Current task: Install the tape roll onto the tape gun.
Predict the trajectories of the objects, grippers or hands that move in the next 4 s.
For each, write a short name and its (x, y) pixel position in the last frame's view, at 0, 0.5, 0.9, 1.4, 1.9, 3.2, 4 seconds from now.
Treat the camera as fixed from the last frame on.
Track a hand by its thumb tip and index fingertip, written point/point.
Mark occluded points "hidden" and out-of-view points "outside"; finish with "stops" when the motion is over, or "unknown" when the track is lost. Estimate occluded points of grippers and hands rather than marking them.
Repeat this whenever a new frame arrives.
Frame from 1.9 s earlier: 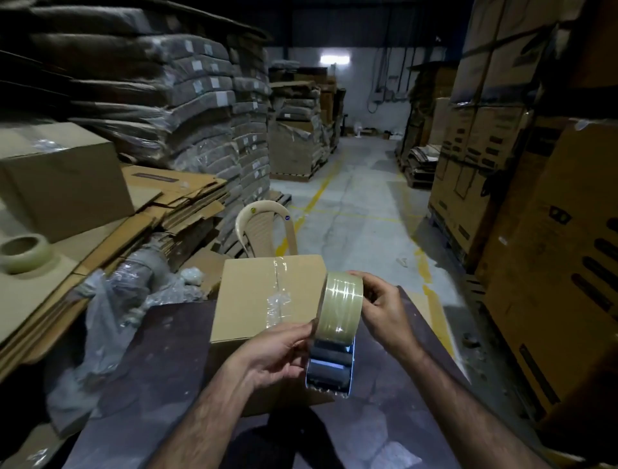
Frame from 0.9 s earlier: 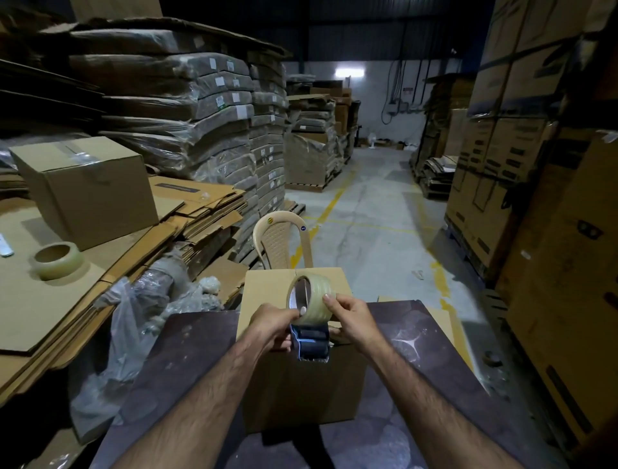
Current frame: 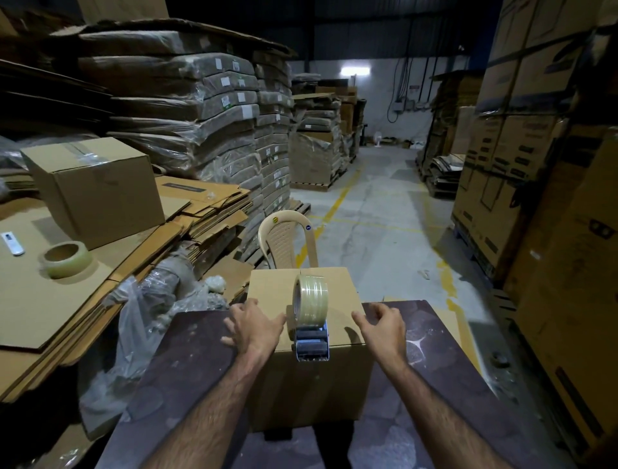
blue tape gun with clear tape roll: (311, 316) (311, 316) (311, 316) (311, 316) (341, 355) stops
taped brown cardboard box: (308, 343) (314, 352) (329, 376) stops
left hand: (285, 314)/(258, 303) (282, 333)/(261, 339) (289, 354)/(272, 361) (289, 353)/(270, 328) (309, 379)/(320, 375) (345, 348)/(343, 343) (347, 352)/(343, 356)
right hand: (354, 312)/(369, 307) (360, 334)/(363, 341) (385, 361)/(388, 369) (400, 367)/(409, 353) (347, 410)/(351, 384) (347, 399)/(349, 400) (355, 405)/(355, 405)

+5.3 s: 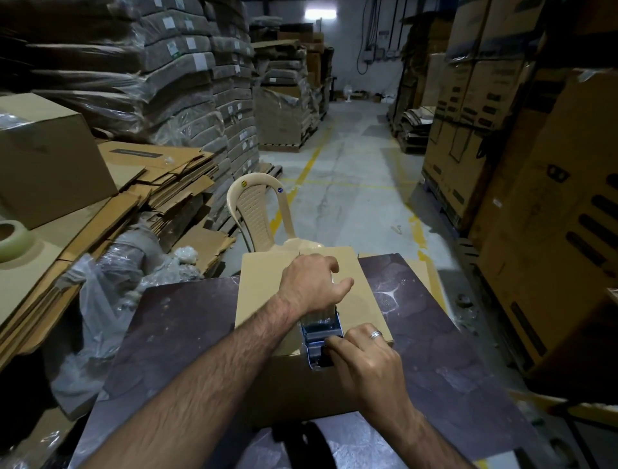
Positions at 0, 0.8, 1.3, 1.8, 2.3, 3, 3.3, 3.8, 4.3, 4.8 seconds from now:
left hand: (353, 276)/(336, 265) (351, 275)/(333, 274) (351, 262)/(331, 264) (349, 290)/(327, 258) (336, 276)/(318, 267) (340, 269)/(320, 265) (340, 262)/(319, 258) (341, 269)/(318, 265) (343, 261)/(317, 269) (337, 261)/(334, 251)
right hand: (334, 343)/(332, 341) (332, 353)/(334, 360) (337, 368)/(334, 374) (329, 360)/(328, 368) (326, 362)/(327, 369) (333, 371)/(333, 387) (327, 382)/(331, 396) (336, 386)/(336, 398) (334, 384)/(337, 401) (336, 404)/(324, 396)

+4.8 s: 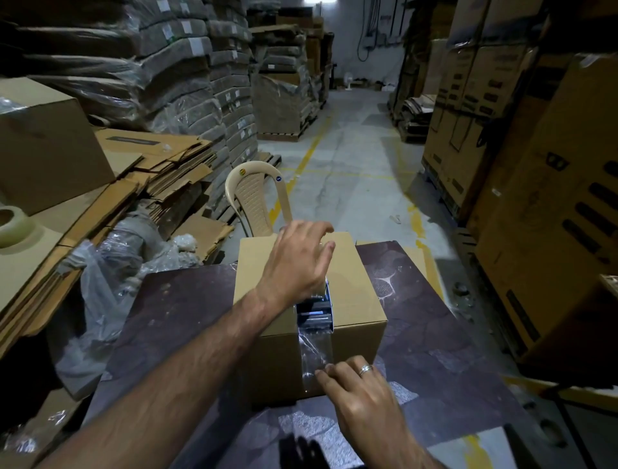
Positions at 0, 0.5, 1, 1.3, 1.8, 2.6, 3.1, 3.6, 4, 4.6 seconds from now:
left hand: (332, 242)/(329, 233) (302, 406)/(305, 380) (308, 387)/(303, 381) (305, 387)/(299, 387) (307, 386)/(299, 387) (309, 386)/(305, 386) (299, 372)/(297, 352) (305, 364)/(306, 366) (306, 357)/(307, 361) (307, 369)/(309, 371)
right hand: (331, 378)/(320, 371) (334, 384)/(318, 370) (335, 389)/(318, 371) (337, 391)/(316, 371) (339, 372)/(328, 341) (332, 369)/(326, 361) (329, 366)/(325, 365) (327, 364)/(325, 369) (325, 366)/(323, 364) (331, 368)/(329, 358)

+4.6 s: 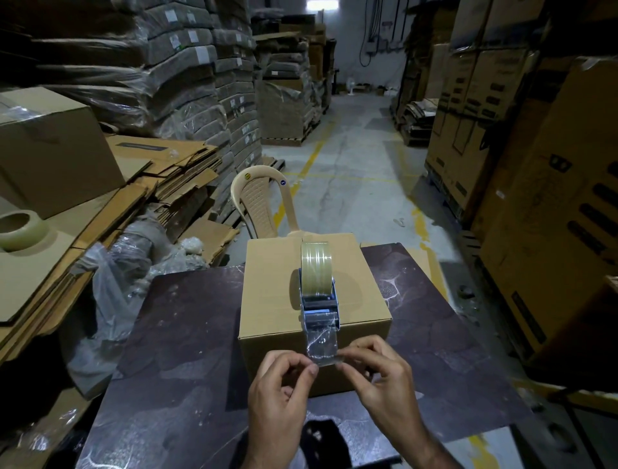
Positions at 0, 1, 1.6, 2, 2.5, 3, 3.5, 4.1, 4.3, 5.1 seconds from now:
left hand: (314, 364)/(316, 366) (315, 354)/(305, 350) (320, 350)/(308, 343) (317, 350)/(308, 343) (318, 352)/(311, 348) (320, 352)/(309, 345) (320, 349)/(310, 342) (318, 349)/(306, 341) (321, 349)/(310, 340) (298, 303)/(295, 294)
right hand: (337, 363)/(336, 353) (331, 353)/(336, 362) (329, 350)/(338, 365) (330, 347)/(338, 363) (326, 348)/(334, 344) (326, 350)/(341, 337) (328, 350)/(344, 338) (334, 343)/(348, 336) (328, 347)/(343, 337) (344, 297)/(345, 294)

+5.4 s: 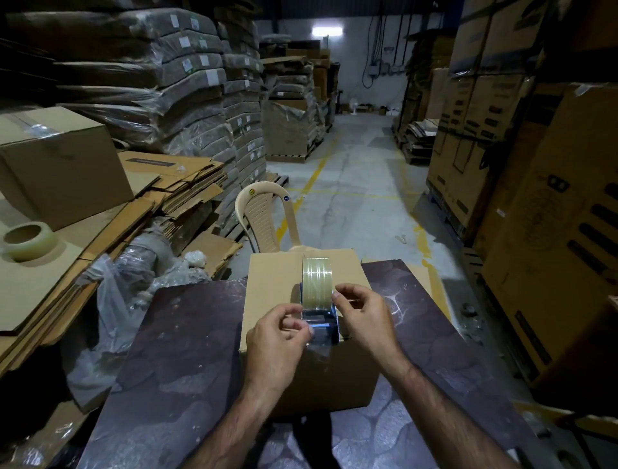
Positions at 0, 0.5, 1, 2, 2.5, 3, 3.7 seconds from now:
blue tape gun with clear tape roll: (319, 300) (318, 300) (318, 300) (411, 325) (451, 363) (428, 371) (423, 378)
left hand: (312, 328)/(303, 305) (320, 371)/(309, 349) (300, 284)/(299, 277) (391, 307)/(397, 314) (427, 369)/(447, 366) (415, 375)/(424, 373) (415, 371)/(426, 375)
right hand: (336, 290)/(333, 285) (334, 301)/(333, 292) (331, 294)/(331, 277) (416, 315)/(411, 301) (452, 366)/(451, 355) (436, 383)/(428, 381) (425, 392)/(419, 384)

